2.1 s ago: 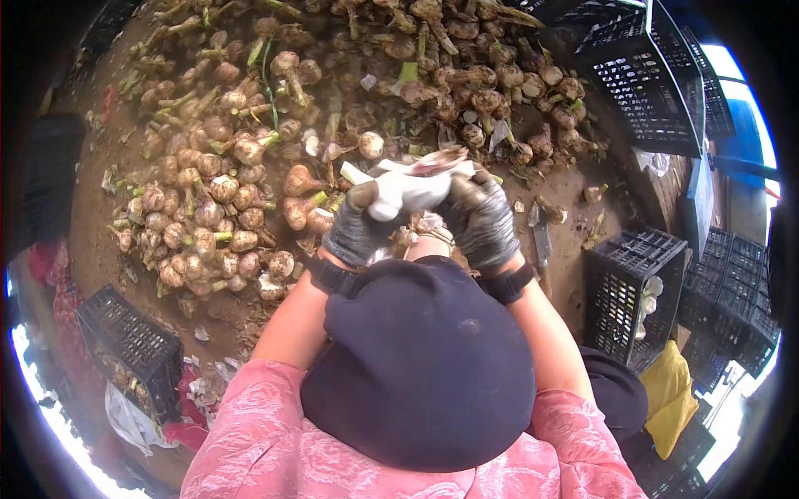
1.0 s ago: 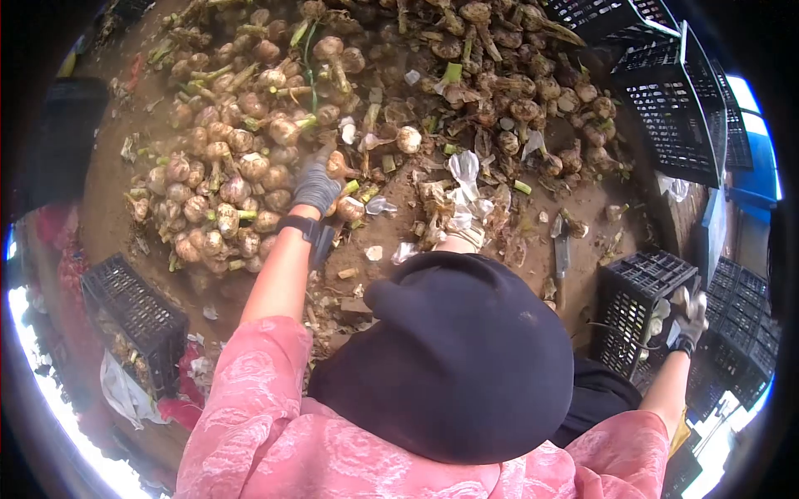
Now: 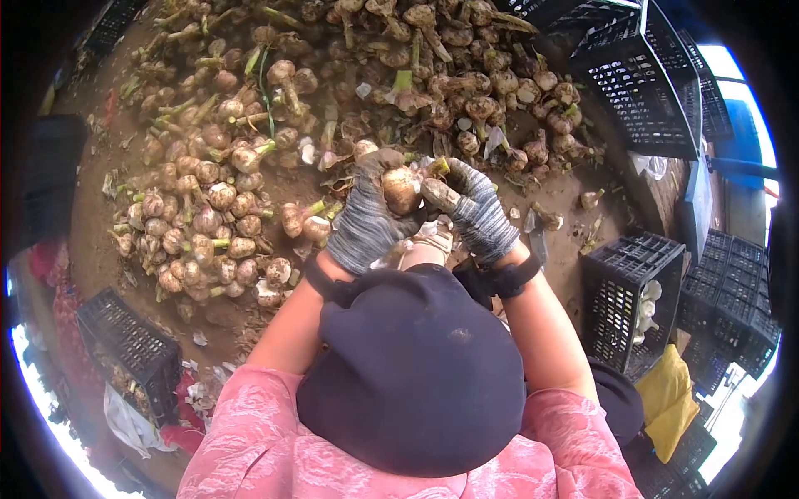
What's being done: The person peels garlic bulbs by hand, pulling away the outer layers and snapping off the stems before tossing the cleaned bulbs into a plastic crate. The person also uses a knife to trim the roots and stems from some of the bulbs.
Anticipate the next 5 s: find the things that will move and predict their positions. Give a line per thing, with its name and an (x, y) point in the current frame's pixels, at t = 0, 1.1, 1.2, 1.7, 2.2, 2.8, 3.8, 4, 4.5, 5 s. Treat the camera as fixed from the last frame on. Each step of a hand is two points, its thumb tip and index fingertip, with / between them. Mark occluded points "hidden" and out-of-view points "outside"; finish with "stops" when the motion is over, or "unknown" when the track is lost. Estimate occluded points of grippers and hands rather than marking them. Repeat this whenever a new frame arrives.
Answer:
garlic bulb with green stem: (401, 188) (388, 185) (388, 190) (388, 193) (400, 204) (378, 197) stops
left hand: (428, 216)/(401, 159) (392, 195)/(391, 166) (390, 205)/(391, 168) (400, 225)/(384, 159) (396, 233)/(402, 178) (384, 224)/(380, 182) (404, 233)/(398, 177) (401, 232)/(395, 183) (401, 235)/(393, 174) (397, 233)/(394, 175)
right hand: (425, 187)/(422, 172) (447, 195)/(439, 180) (460, 184)/(454, 180) (422, 206)/(430, 178) (445, 182)/(448, 176) (465, 182)/(459, 179) (416, 213)/(419, 200) (420, 208)/(425, 202) (400, 220)/(411, 212) (403, 221)/(416, 215)

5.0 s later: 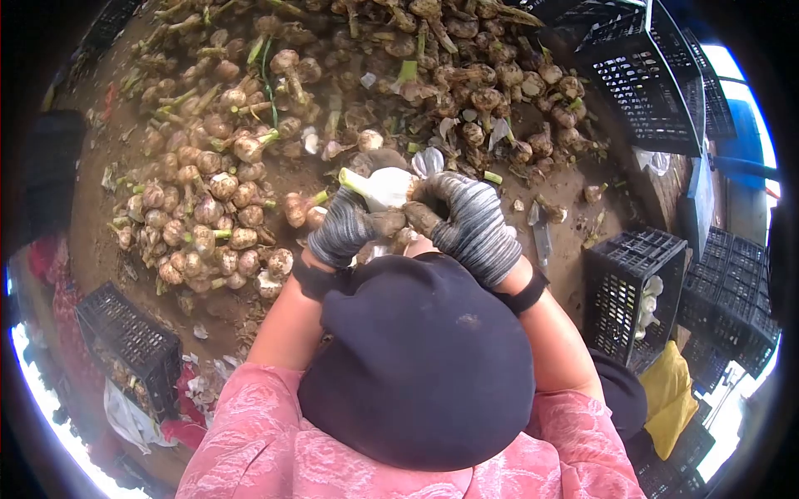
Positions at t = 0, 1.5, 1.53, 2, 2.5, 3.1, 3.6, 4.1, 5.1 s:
garlic bulb with green stem: (390, 188) (500, 200) (530, 198) hidden hidden hidden hidden hidden hidden
garlic bulb with thick green stem: (296, 208) (296, 208) (296, 208) (273, 210) (415, 194) (421, 201) (412, 206) (395, 190) (474, 210)
left hand: (406, 220)/(402, 163) (366, 220)/(366, 178) (347, 215)/(344, 178) (293, 216)/(286, 197) (425, 187)/(432, 164) (453, 235)/(430, 173) (436, 236)/(423, 169) (383, 169)/(397, 160) (337, 191)/(365, 188)
right hand: (412, 209)/(425, 203) (494, 216)/(496, 185) (524, 213)/(527, 185) (680, 260)/(694, 256) (398, 188)/(423, 167) (432, 193)/(430, 185) (440, 200)/(433, 180) (435, 200)/(427, 179) (488, 183)/(464, 165)

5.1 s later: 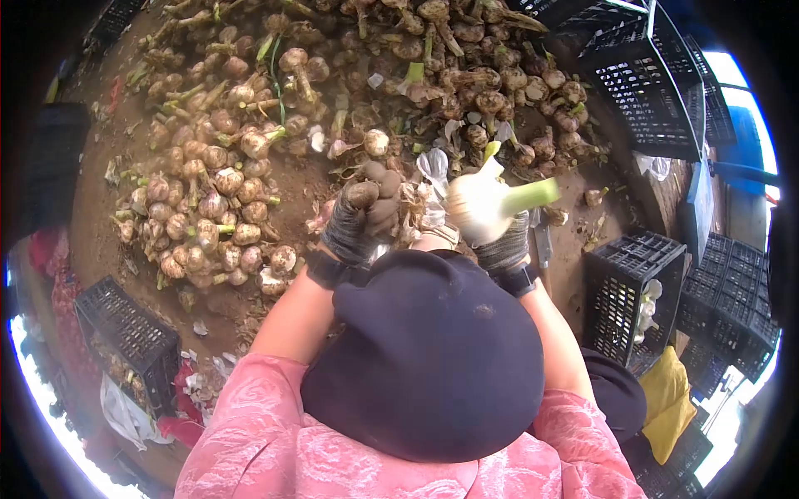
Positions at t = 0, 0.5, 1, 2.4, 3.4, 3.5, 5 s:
garlic bulb with thick green stem: (479, 207) (431, 157) (405, 180) (400, 188) (630, 207) (661, 226) hidden
pinkish garlic bulb with stem: (331, 210) (331, 210) (331, 210) (331, 210) (331, 210) (331, 210) (407, 178)
left hand: (346, 186)/(373, 184) (438, 210)/(428, 151) (395, 165)/(428, 161) (384, 167)/(397, 160) (345, 222)/(345, 189) (342, 233)/(331, 199) (432, 194)/(415, 156)
right hand: (493, 181)/(470, 164) (470, 176)/(476, 162) (479, 183)/(455, 163) (425, 203)/(433, 177) (604, 205)/(608, 186) (644, 222)/(647, 205) (444, 173)/(436, 161)

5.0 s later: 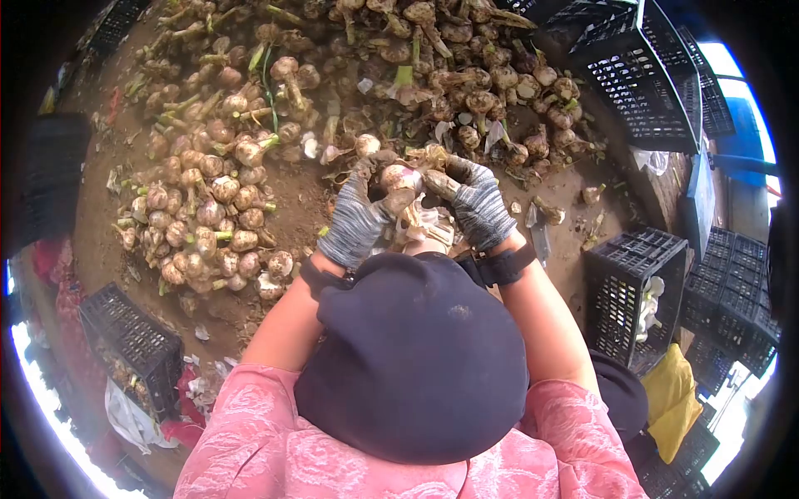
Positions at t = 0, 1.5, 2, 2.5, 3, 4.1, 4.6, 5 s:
pinkish garlic bulb with stem: (399, 181) (395, 175) (384, 179) (389, 198) (381, 190) (347, 197) (383, 207) (504, 149)
left hand: (415, 196)/(399, 159) (378, 171)/(399, 166) (387, 184)/(390, 168) (355, 184)/(391, 168) (397, 210)/(377, 163) (313, 186)/(345, 170) (374, 174)/(403, 177) (348, 220)/(348, 196)
right hand: (429, 174)/(422, 164) (416, 183)/(418, 164) (419, 198)/(410, 184) (467, 168)/(448, 163) (412, 200)/(424, 179) (461, 174)/(457, 170) (410, 212)/(412, 177) (519, 158)/(511, 148)

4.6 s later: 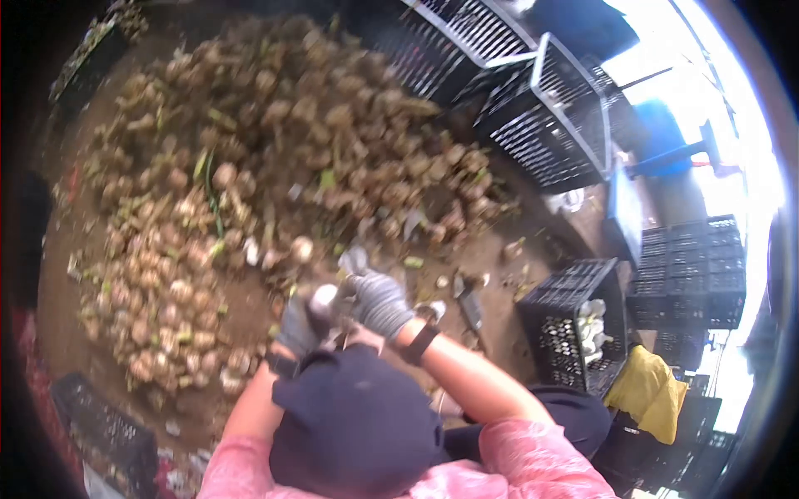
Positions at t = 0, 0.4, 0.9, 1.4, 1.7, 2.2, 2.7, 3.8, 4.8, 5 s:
pinkish garlic bulb with stem: (323, 301) (411, 239) hidden hidden hidden hidden hidden hidden hidden hidden
garlic bulb with short stem: (242, 355) (244, 350) (246, 346) (332, 291) (330, 294) (331, 300) (323, 296) (311, 296) (311, 298) (308, 292)
left hand: (310, 280)/(334, 279) (294, 319)/(291, 298) (257, 354)/(246, 332) (352, 306)/(328, 259) (355, 308)/(332, 268) (350, 317)/(326, 276) (321, 298)/(332, 277) (299, 306)/(311, 277) (316, 318)/(315, 277) (310, 316)/(312, 271)
right hand: (345, 307)/(343, 276) (430, 244)/(423, 236) (399, 266)/(398, 245) (343, 274)/(336, 259) (331, 288)/(333, 274) (344, 293)/(341, 279) (348, 288)/(343, 276) (370, 271)/(365, 262) (353, 271)/(357, 263) (336, 295)/(338, 278)

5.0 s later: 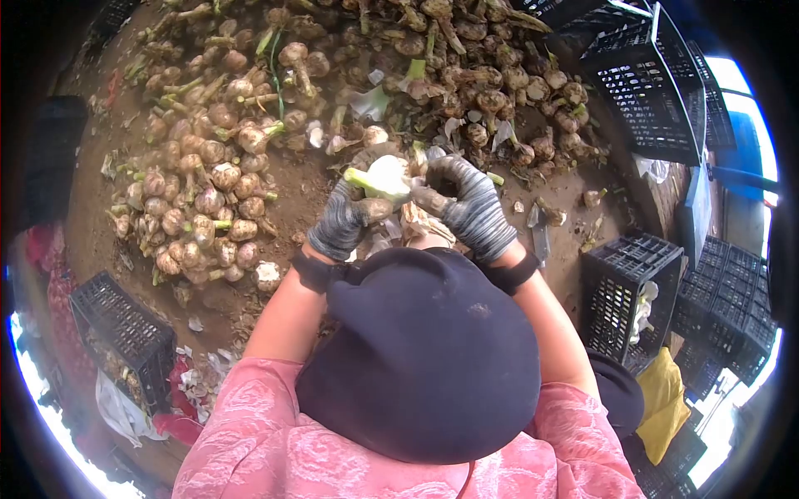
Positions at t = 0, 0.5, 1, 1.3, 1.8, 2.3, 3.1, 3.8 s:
garlic bulb with short stem: (388, 178) (390, 187) (393, 186) (387, 191) (371, 181) (659, 195) hidden hidden
round garlic bulb: (267, 276) (267, 276) (267, 276) (267, 276) (267, 276) (267, 276) (397, 156) (407, 176)
left hand: (388, 207)/(395, 157) (385, 201)/(404, 174) (390, 185)/(404, 169) (353, 176)/(397, 160) (356, 167)/(368, 142) (253, 263)/(245, 238) (420, 176)/(404, 132) (432, 191)/(421, 145)
right hand: (421, 189)/(425, 170) (426, 181)/(424, 173) (426, 183)/(423, 176) (456, 165)/(449, 162) (429, 225)/(432, 159) (659, 221)/(660, 207) (431, 166)/(424, 164) (438, 165)/(423, 176)

